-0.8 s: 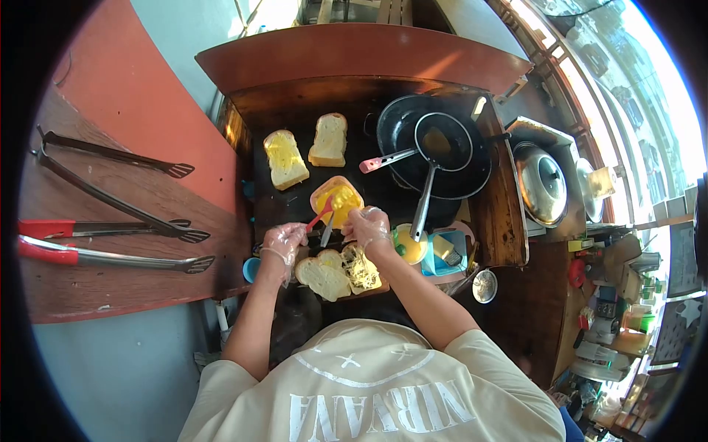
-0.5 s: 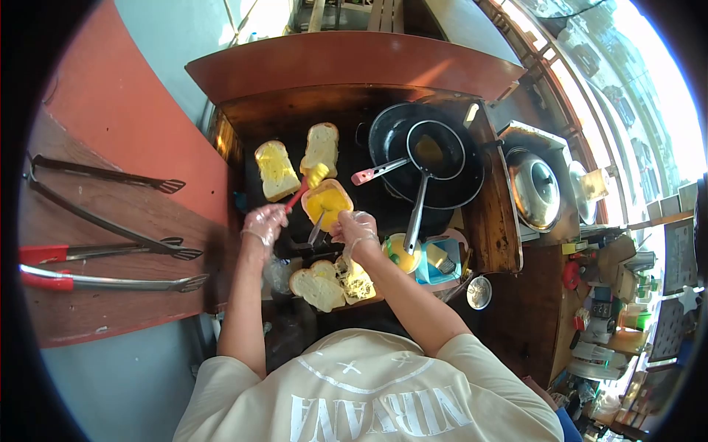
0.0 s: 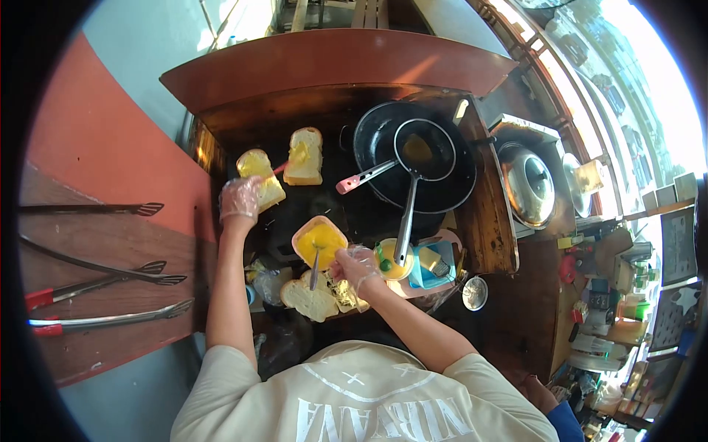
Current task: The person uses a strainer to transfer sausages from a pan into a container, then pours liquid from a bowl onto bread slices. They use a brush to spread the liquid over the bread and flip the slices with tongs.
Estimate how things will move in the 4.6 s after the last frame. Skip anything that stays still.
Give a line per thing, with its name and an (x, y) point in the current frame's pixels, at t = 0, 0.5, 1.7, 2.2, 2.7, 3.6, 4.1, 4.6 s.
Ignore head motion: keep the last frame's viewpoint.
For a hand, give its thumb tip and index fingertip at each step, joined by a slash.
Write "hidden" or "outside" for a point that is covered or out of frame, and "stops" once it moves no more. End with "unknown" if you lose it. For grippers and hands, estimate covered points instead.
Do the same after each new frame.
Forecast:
orange square container of yellow spread: (320, 242) (318, 255) (339, 266) (340, 283) (374, 309) (398, 306) stops
red basting brush: (281, 168) (284, 145) (291, 189) (344, 311) (353, 324) (377, 319) stops
red-handled metal tongs: (105, 306) (105, 306) (105, 306) (105, 306) (92, 323) (299, 263) (270, 224) (233, 218)
buttered bread slice: (261, 178) (261, 178) (261, 178) (261, 178) (261, 178) (261, 178) (254, 183) (237, 175)
left hand: (257, 180)/(260, 178) (267, 162)/(268, 159) (276, 212)/(276, 207) (330, 325)/(325, 319) unknown
right hand: (336, 248)/(334, 260) (337, 262)/(336, 271) (355, 273)/(353, 281) (358, 287)/(359, 296) (395, 306)/(397, 313) (417, 309)/(417, 315) stops

